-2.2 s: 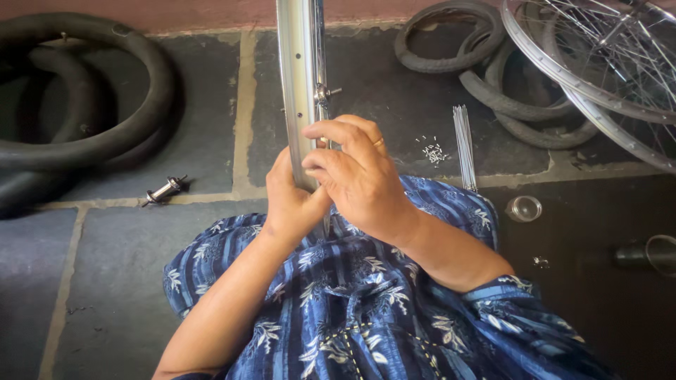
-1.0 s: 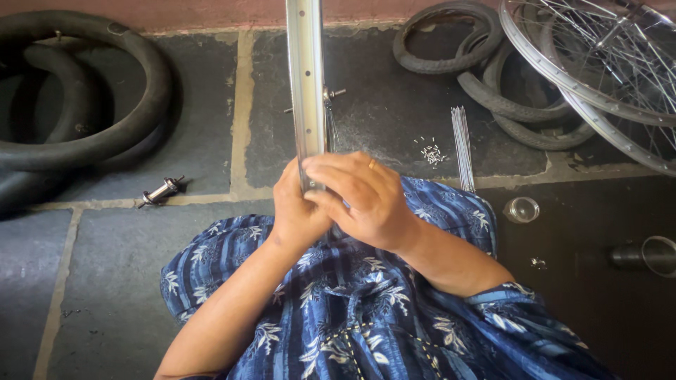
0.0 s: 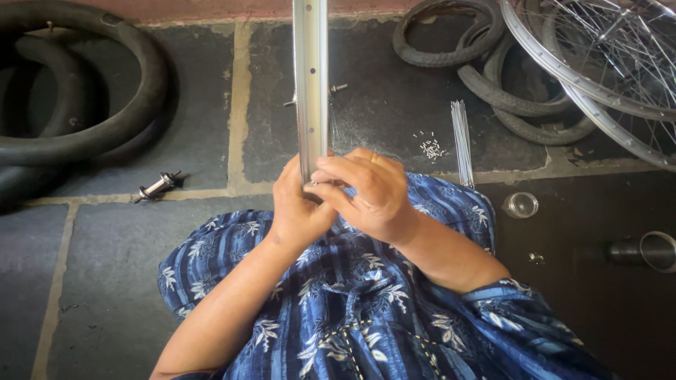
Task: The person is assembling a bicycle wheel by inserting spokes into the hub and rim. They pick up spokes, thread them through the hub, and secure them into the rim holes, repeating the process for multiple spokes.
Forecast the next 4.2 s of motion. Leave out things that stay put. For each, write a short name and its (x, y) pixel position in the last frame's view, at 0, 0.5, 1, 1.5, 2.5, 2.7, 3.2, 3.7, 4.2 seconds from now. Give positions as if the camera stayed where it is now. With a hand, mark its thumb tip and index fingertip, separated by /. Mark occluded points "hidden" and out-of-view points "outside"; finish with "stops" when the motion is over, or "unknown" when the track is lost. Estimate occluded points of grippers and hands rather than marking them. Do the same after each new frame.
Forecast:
silver bicycle rim with hub and spokes: (314, 99) (311, 100) (311, 101) (305, 101) (293, 103) (291, 92) (301, 77) (304, 101) (303, 103)
left hand: (337, 184)/(332, 162) (333, 186)/(327, 164) (332, 187)/(326, 159) (331, 188)/(321, 156) (302, 190)/(305, 152) (297, 111)/(284, 69) (320, 134)/(307, 124) (326, 133)/(304, 129) (331, 143)/(311, 133)
right hand: (308, 185)/(325, 158) (311, 195)/(316, 161) (306, 193)/(319, 162) (309, 192)/(302, 171) (326, 115)/(332, 119) (340, 124)/(345, 122) (341, 141)/(338, 142) (343, 141)/(337, 148) (317, 111)/(299, 115)

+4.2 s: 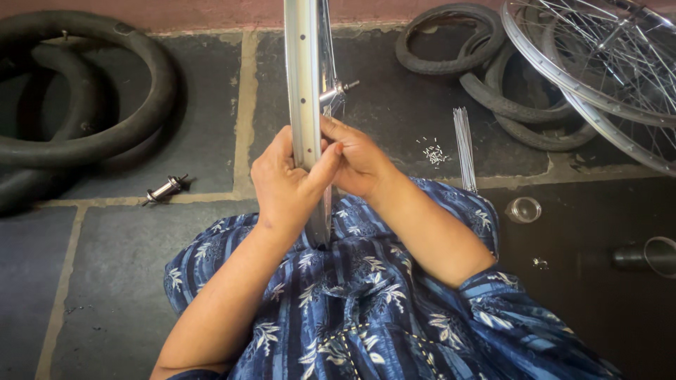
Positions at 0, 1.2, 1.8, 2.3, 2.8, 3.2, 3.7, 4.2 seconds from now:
silver bicycle rim with hub and spokes: (309, 108) (307, 101) (319, 97) (319, 98) (321, 100) stops
left hand: (336, 146)/(317, 137) (315, 179)/(318, 152) (324, 171)/(326, 150) (325, 175)/(327, 151) (338, 170)/(331, 139) (346, 176)/(337, 150) (338, 174)/(336, 151) (337, 182)/(334, 153)
right hand: (322, 116)/(305, 120) (429, 174)/(432, 167) (441, 165)/(439, 168) (384, 152)/(381, 146) (327, 170)/(320, 157) (327, 177)/(320, 161) (313, 182)/(335, 150) (319, 180)/(329, 140)

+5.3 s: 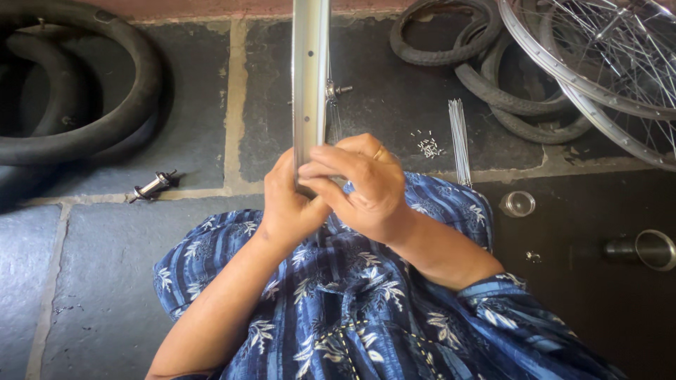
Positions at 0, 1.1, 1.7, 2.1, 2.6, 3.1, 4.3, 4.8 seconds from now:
silver bicycle rim with hub and spokes: (312, 100) (288, 105) (287, 68) (313, 74) (297, 102) (300, 103) (288, 100) (296, 89)
left hand: (334, 181)/(325, 153) (300, 192)/(303, 169) (296, 127)/(275, 91) (321, 140)/(309, 113) (321, 145)/(299, 134) (327, 151)/(303, 140) (295, 177)/(291, 154) (309, 170)/(308, 152)
right hand: (307, 179)/(316, 151) (319, 109)/(328, 116) (341, 134)/(340, 126) (345, 144)/(342, 145) (331, 123)/(324, 130) (316, 113)/(304, 122) (424, 163)/(428, 156) (437, 152)/(436, 151)

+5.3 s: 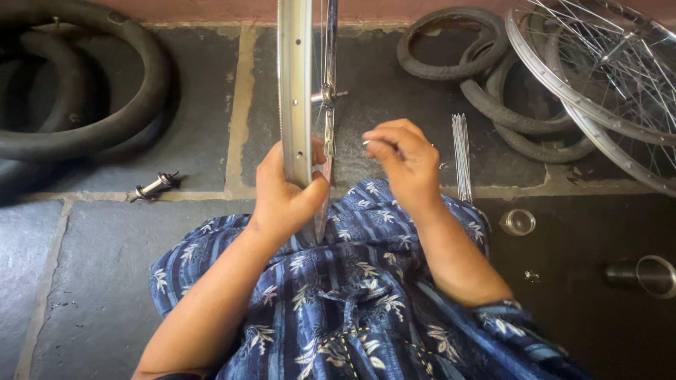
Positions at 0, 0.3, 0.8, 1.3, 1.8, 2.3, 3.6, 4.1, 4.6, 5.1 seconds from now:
silver bicycle rim with hub and spokes: (304, 106) (310, 103) (313, 104) (313, 103) (311, 104) (319, 105) (306, 110) (301, 119) (299, 116) (307, 108)
small silver spoke nipple: (367, 142) (302, 157) (304, 156) (305, 163) (305, 171) (312, 175) (298, 179) (295, 185) (292, 182) (302, 164)
left hand: (316, 175)/(316, 150) (329, 172)/(322, 141) (333, 173)/(327, 140) (332, 173)/(324, 144) (331, 176)/(325, 152) (335, 184)/(334, 159) (330, 183)/(321, 160) (312, 201)/(313, 176) (310, 196)/(312, 173) (320, 179)/(321, 154)
right hand: (374, 149)/(372, 141) (308, 155)/(304, 147) (311, 155)/(308, 148) (301, 168)/(307, 155) (300, 171)/(313, 146) (310, 187)/(327, 143) (298, 179)/(306, 150) (345, 116)/(350, 111) (332, 114)/(342, 121) (327, 115)/(332, 118)

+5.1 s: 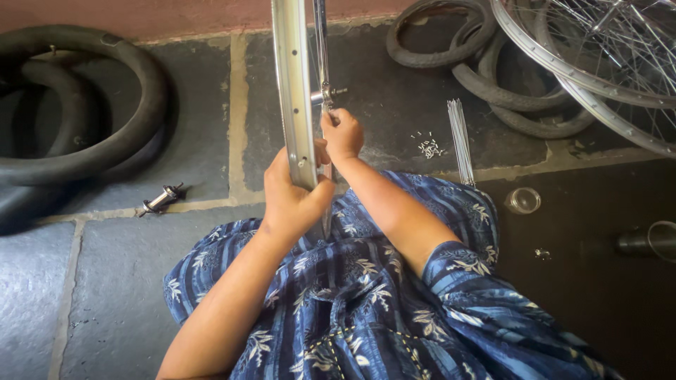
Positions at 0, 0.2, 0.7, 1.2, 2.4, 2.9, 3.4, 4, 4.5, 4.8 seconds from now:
silver bicycle rim with hub and spokes: (302, 106) (291, 104) (300, 82) (306, 99) (308, 110) (322, 115) (346, 109) (340, 76) (328, 76) (314, 77)
left hand: (322, 174)/(320, 150) (309, 170)/(309, 142) (314, 147)/(299, 115) (324, 145)/(312, 117) (348, 157)/(316, 147) (334, 194)/(323, 143) (342, 201)/(338, 166) (338, 186)/(337, 155) (334, 174)/(331, 144) (333, 160)/(326, 130)
right hand: (323, 113)/(328, 116) (317, 124)/(315, 131) (310, 152)/(303, 153) (318, 178)/(304, 171) (319, 142)/(300, 136) (331, 152)/(311, 149) (407, 168)/(408, 160) (408, 152)/(405, 151) (411, 140)/(408, 137) (386, 138)/(385, 132)

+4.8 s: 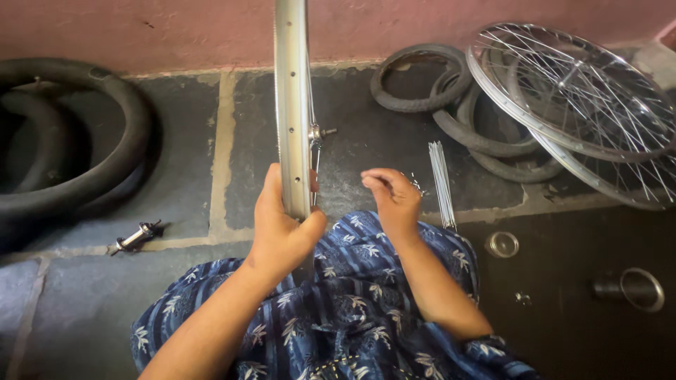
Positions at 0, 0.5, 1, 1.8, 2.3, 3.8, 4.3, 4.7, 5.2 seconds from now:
silver bicycle rim with hub and spokes: (297, 129) (294, 133) (310, 136) (314, 143) (307, 144) (260, 158) (266, 144) (276, 122) (293, 139)
small silver spoke nipple: (363, 176) (293, 188) (300, 200) (304, 212) (305, 213) (248, 225) hidden hidden hidden
left hand: (314, 209)/(307, 180) (320, 203)/(305, 180) (334, 210)/(316, 189) (335, 219)/(321, 195) (329, 222)/(316, 197) (275, 243)/(266, 213) (274, 179)/(262, 134) (293, 190)/(271, 161) (298, 180)/(284, 148)
right hand: (369, 180)/(368, 175) (301, 195)/(298, 188) (317, 213)/(305, 201) (306, 212)/(323, 190) (300, 225)/(321, 194) (309, 165)/(315, 157) (312, 179)/(313, 187) (319, 178)/(310, 184) (346, 190)/(339, 197)

